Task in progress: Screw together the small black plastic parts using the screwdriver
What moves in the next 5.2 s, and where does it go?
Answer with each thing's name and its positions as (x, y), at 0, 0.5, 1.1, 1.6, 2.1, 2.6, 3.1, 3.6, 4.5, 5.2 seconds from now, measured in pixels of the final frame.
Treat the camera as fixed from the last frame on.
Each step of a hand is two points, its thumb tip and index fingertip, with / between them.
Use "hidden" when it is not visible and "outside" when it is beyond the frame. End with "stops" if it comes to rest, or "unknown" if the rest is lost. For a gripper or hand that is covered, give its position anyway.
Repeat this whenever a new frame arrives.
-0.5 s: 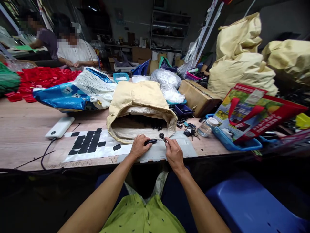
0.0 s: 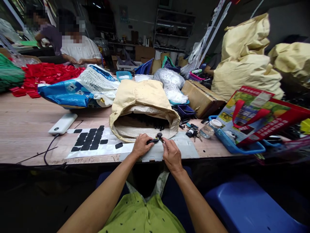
small black plastic part: (153, 141) (152, 141) (152, 138) (151, 138) (152, 139) (145, 174) hidden hidden hidden hidden
left hand: (153, 143)/(153, 141) (152, 143)/(152, 140) (149, 139)/(152, 139) (149, 137)/(151, 140) (150, 139)/(152, 141) (147, 177)/(147, 176) (160, 141)/(162, 139) (156, 126)/(159, 126) (152, 143)/(153, 140) (152, 143)/(153, 140)
right hand: (164, 144)/(161, 138) (170, 139)/(167, 135) (170, 140)/(169, 136) (170, 140)/(169, 136) (170, 140)/(169, 136) (170, 140)/(169, 136) (170, 140)/(169, 137) (170, 141)/(169, 137) (170, 141)/(169, 137) (165, 143)/(162, 137)

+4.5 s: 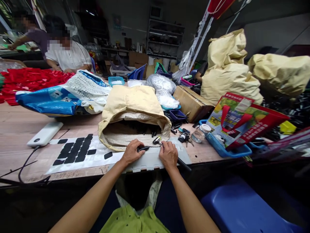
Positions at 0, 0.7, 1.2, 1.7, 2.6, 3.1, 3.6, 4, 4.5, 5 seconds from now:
small hammer with black handle: (157, 141) (152, 143) (146, 143) (154, 140) stops
small black plastic part: (143, 148) (143, 147) (143, 147) (144, 147) (144, 144) (145, 145) (150, 189) hidden hidden hidden
left hand: (144, 150)/(145, 147) (144, 149)/(145, 147) (144, 149)/(144, 148) (143, 149)/(144, 147) (142, 143)/(141, 149) (142, 143)/(140, 150) (148, 189)/(149, 190) (151, 181)/(151, 182) (142, 129)/(140, 127) (142, 137)/(141, 134)
right hand: (163, 147)/(162, 142) (157, 150)/(154, 144) (152, 151)/(148, 144) (161, 145)/(158, 140) (159, 146)/(158, 142) stops

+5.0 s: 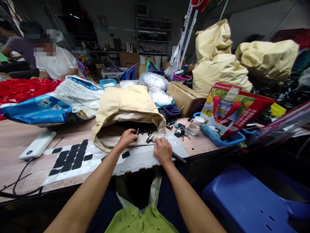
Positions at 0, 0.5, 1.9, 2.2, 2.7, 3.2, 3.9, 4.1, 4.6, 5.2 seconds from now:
small hammer with black handle: (151, 138) hidden (145, 143) (142, 145) (150, 141) stops
small black plastic part: (137, 132) (138, 145) (139, 149) (139, 150) (140, 145) (138, 145) (149, 176) (147, 184) hidden hidden
left hand: (138, 136)/(137, 133) (140, 146)/(138, 143) (139, 152)/(139, 149) (138, 152)/(139, 149) (137, 146)/(139, 147) (135, 145)/(138, 148) (145, 176)/(148, 175) (144, 186)/(146, 185) (148, 150)/(148, 151) (139, 138)/(138, 136)

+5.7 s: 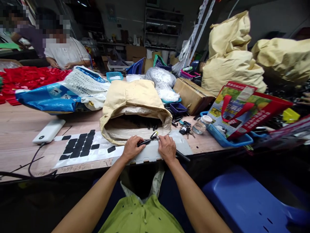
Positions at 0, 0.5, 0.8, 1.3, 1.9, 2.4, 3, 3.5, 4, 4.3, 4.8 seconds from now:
small hammer with black handle: (155, 136) (150, 137) (147, 137) (154, 135) stops
small black plastic part: (144, 142) (144, 143) (144, 142) (144, 142) (143, 138) (143, 139) (144, 140) (149, 178) hidden hidden hidden
left hand: (144, 145)/(143, 142) (144, 145)/(143, 142) (144, 145)/(144, 142) (143, 143)/(143, 141) (140, 140)/(143, 140) (140, 139)/(142, 141) (141, 140)/(143, 141) (147, 179)/(148, 179) (152, 160)/(151, 162) (141, 123)/(137, 124) (143, 140)/(141, 139)
right hand: (160, 141)/(159, 137) (156, 143)/(153, 138) (153, 144)/(150, 139) (160, 138)/(157, 135) (159, 140)/(158, 136) stops

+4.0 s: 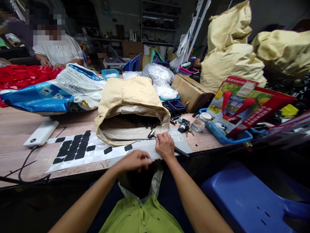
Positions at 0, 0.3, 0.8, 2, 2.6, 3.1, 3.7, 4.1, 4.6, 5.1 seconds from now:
small black plastic part: hidden hidden (141, 137) (142, 142) (143, 142) (143, 138) (142, 138) (141, 138) (144, 145) hidden
left hand: (150, 160)/(150, 162) (138, 122)/(135, 123) (141, 140)/(139, 138) (143, 144)/(142, 141) (143, 144)/(142, 141) (140, 139)/(141, 141) (139, 138)/(138, 145) (138, 138)/(140, 144) (141, 148)/(142, 150) (141, 179)/(142, 175)
right hand: (158, 139)/(157, 137) (157, 139)/(157, 137) (157, 139)/(157, 136) (154, 144)/(150, 138) (159, 136)/(156, 132) (158, 138)/(157, 134) stops

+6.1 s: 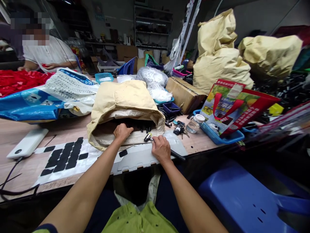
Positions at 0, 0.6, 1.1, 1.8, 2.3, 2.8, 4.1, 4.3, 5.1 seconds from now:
left hand: (132, 129)/(128, 129) (138, 149)/(138, 146) (138, 148)/(139, 144) (137, 148)/(139, 145) (135, 145)/(138, 144) (134, 144)/(137, 149) (142, 192)/(142, 190) (142, 155)/(142, 158) (133, 142)/(133, 138)
right hand: (154, 142)/(153, 139) (154, 142)/(153, 139) (151, 144)/(149, 139) (149, 144)/(146, 139) (152, 142)/(150, 138) stops

